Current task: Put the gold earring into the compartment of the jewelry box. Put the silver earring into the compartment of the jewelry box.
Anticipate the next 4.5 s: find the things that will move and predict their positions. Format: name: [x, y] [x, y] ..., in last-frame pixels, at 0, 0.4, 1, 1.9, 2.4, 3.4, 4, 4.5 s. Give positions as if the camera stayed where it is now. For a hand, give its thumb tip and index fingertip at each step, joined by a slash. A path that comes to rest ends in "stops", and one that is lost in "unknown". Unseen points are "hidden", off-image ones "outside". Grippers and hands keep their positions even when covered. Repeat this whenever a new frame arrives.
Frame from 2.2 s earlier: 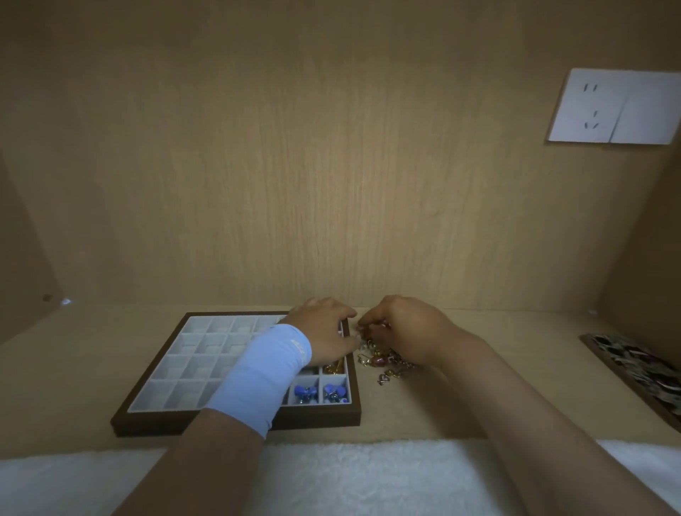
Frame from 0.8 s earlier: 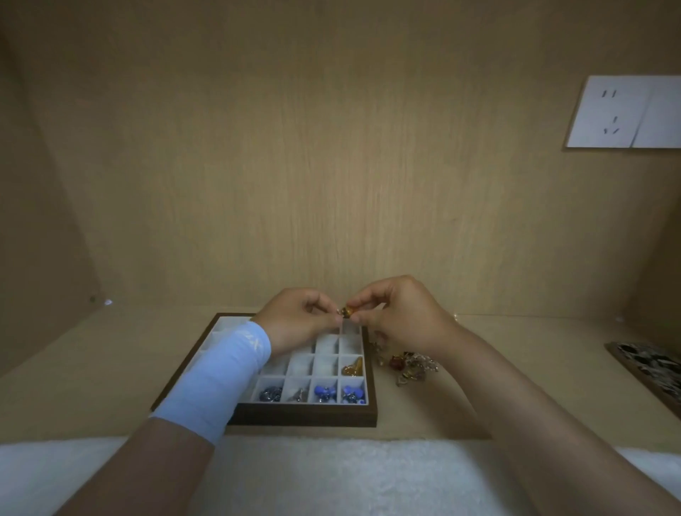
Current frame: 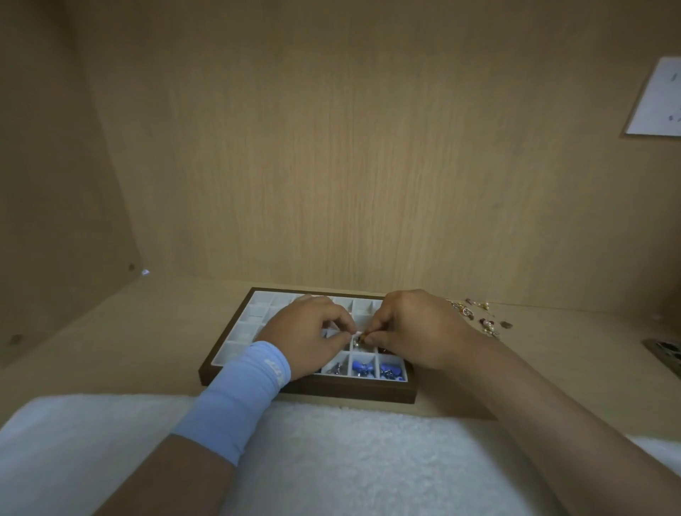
gold earring with amber stone: [429, 345] [429, 345] [429, 345] [414, 308] [370, 338] [368, 344] hidden hidden
small silver earring: hidden hidden hidden hidden hidden hidden [416, 329] [433, 332]
left hand: [351, 333]/[357, 331] [350, 327]/[358, 326] [362, 328]/[369, 318] [375, 312]/[384, 303] [356, 316]/[362, 315] [361, 333]/[367, 334] [410, 321]/[417, 325] [421, 321]/[424, 329]
right hand: [362, 336]/[362, 336] [357, 341]/[369, 344] [422, 298]/[409, 301] [418, 302]/[411, 303] [373, 332]/[372, 327] [374, 328]/[371, 335] [432, 330]/[429, 326] [430, 330]/[428, 331]

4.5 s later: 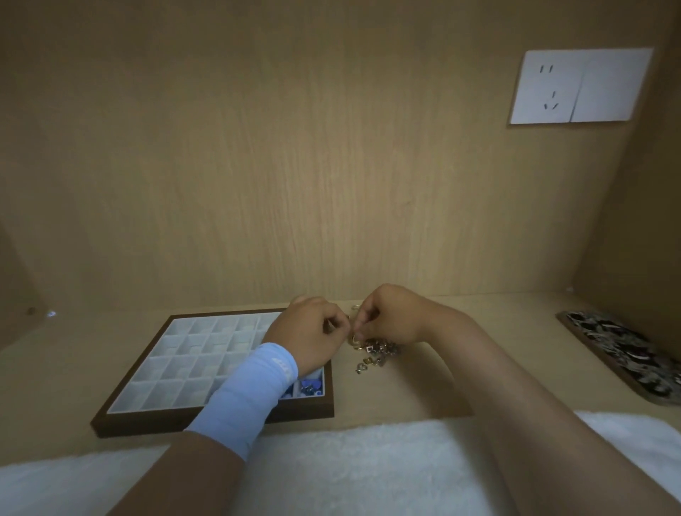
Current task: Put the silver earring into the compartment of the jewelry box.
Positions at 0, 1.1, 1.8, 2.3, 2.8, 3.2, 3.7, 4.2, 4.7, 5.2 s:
small silver earring: [353, 338] [266, 329] [264, 352] [275, 362] [275, 362] hidden hidden hidden hidden hidden
small silver hoop earring: hidden hidden hidden [338, 322] [336, 323] [264, 337] [260, 362] [263, 363] stops
small pale metal earring: hidden hidden hidden hidden hidden hidden hidden hidden [341, 325] [267, 319]
left hand: [345, 327]/[349, 335] [271, 332]/[273, 324] [254, 360]/[262, 366] [265, 365]/[267, 364] [293, 405]/[288, 340] [265, 347]/[261, 340] [244, 352]/[254, 360] [265, 356]/[269, 356] [263, 344]/[273, 336] [239, 320]/[245, 309]
right hand: [357, 335]/[353, 337] [273, 319]/[268, 335] [273, 338]/[270, 347] [356, 342]/[352, 344] [337, 329]/[342, 331] [265, 333]/[265, 337] [255, 353]/[255, 359] [289, 311]/[286, 322] [348, 317]/[340, 319] [265, 321]/[270, 325]

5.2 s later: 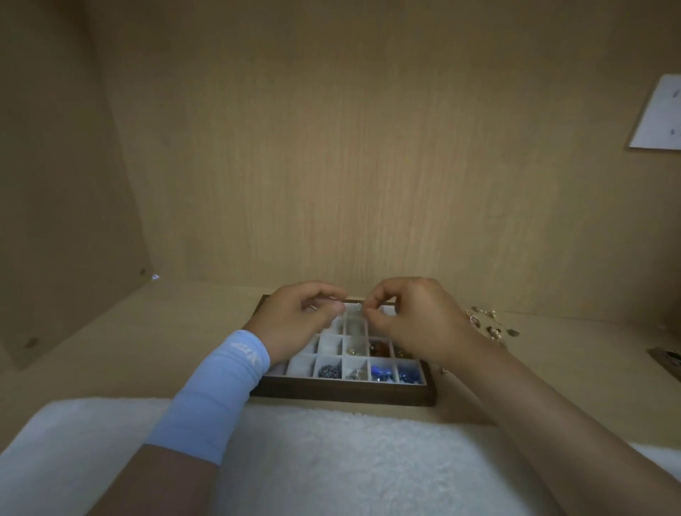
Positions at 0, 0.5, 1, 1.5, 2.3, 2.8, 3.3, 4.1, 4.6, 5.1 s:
small pale metal earring: [363, 307] [327, 316] [329, 349] [334, 350] stops
small silver earring: hidden hidden hidden hidden [451, 364] [447, 363] [432, 339] [354, 323] [308, 344] [309, 346]
left hand: [343, 304]/[350, 295] [326, 320]/[325, 314] [325, 340]/[325, 346] [333, 344]/[334, 350] [446, 366]/[436, 357] [438, 347]/[430, 360] [427, 317]/[433, 335] [335, 311]/[340, 323] [304, 329]/[304, 334] [309, 336]/[311, 343]
right hand: [364, 309]/[367, 313] [320, 321]/[320, 319] [322, 343]/[326, 345] [339, 340]/[334, 352] [456, 369]/[446, 358] [452, 372]/[440, 361] [437, 354]/[428, 345] [355, 326]/[353, 327] [308, 337]/[313, 348] [322, 333]/[316, 343]

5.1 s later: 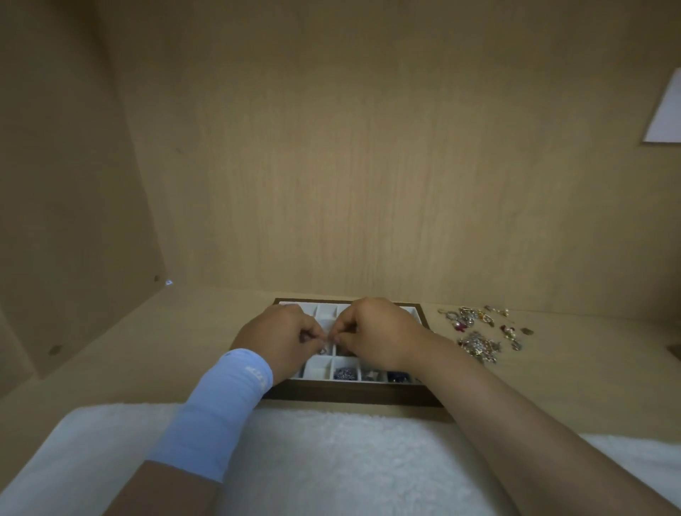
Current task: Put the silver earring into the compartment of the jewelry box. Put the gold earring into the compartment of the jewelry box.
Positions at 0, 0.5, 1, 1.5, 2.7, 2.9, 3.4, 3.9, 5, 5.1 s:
small gold earring: hidden [466, 366] [466, 366] [478, 366] [400, 313] [384, 320] [365, 313] [326, 317] [311, 368] [311, 369]
left hand: [324, 338]/[325, 345] [400, 317]/[409, 321] [468, 336]/[472, 341] [476, 363]/[476, 359] [398, 321]/[396, 310] [383, 328]/[385, 316] [362, 320]/[365, 311] [325, 320]/[330, 316] [312, 338]/[322, 329] [312, 337]/[321, 328]
right hand: [336, 334]/[330, 344] [459, 308]/[453, 309] [486, 353]/[474, 342] [481, 360]/[472, 351] [403, 318]/[400, 310] [386, 328]/[384, 316] [371, 320]/[371, 308] [327, 320]/[322, 313] [314, 366]/[314, 369] [315, 365]/[313, 369]

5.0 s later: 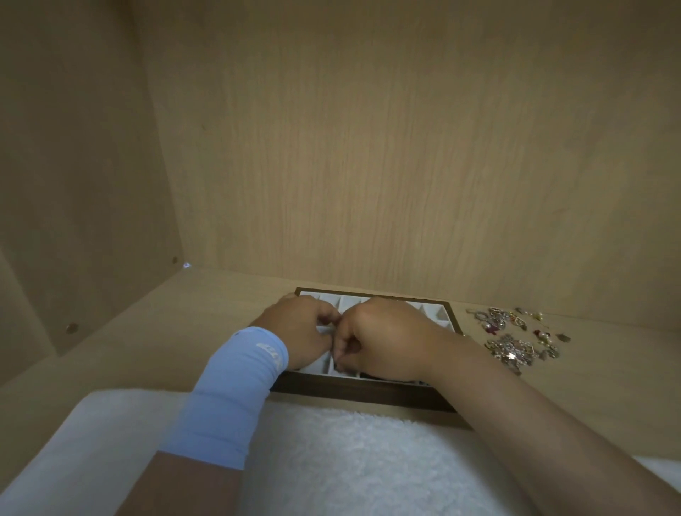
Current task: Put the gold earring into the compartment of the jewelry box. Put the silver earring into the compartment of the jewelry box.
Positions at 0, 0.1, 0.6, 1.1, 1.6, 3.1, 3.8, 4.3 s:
small silver earring: hidden hidden hidden [459, 332] [475, 329] [451, 295] [343, 307] [318, 358]
left hand: [338, 332]/[347, 323] [338, 331]/[345, 322] [371, 317]/[387, 315] [471, 330]/[467, 302] [453, 318]/[463, 307] [443, 290]/[445, 295] [341, 303]/[341, 311] [308, 337]/[318, 338]
right hand: [340, 361]/[340, 365] [341, 361]/[339, 365] [435, 299]/[437, 304] [465, 329]/[459, 321] [475, 320]/[475, 325] [454, 291]/[454, 300] [339, 316]/[339, 309] [314, 357]/[314, 359]

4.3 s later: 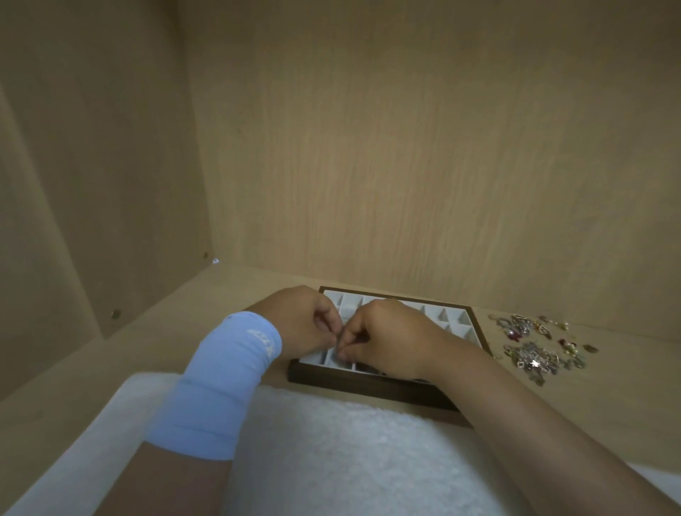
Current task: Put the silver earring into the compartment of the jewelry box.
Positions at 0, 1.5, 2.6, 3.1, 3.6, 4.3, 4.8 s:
small silver earring: hidden [487, 315] [370, 316] [336, 347] [334, 361] [330, 359] [327, 357]
left hand: [330, 334]/[340, 335] [487, 325]/[499, 308] [368, 321]/[372, 320] [327, 341]/[334, 340] [337, 349]/[339, 344] [482, 338]/[470, 308] [497, 360]/[474, 305]
right hand: [336, 353]/[336, 355] [491, 316]/[492, 319] [372, 314]/[371, 317] [335, 349]/[341, 356] [350, 358]/[335, 366] [489, 339]/[491, 338] [482, 337]/[478, 332]

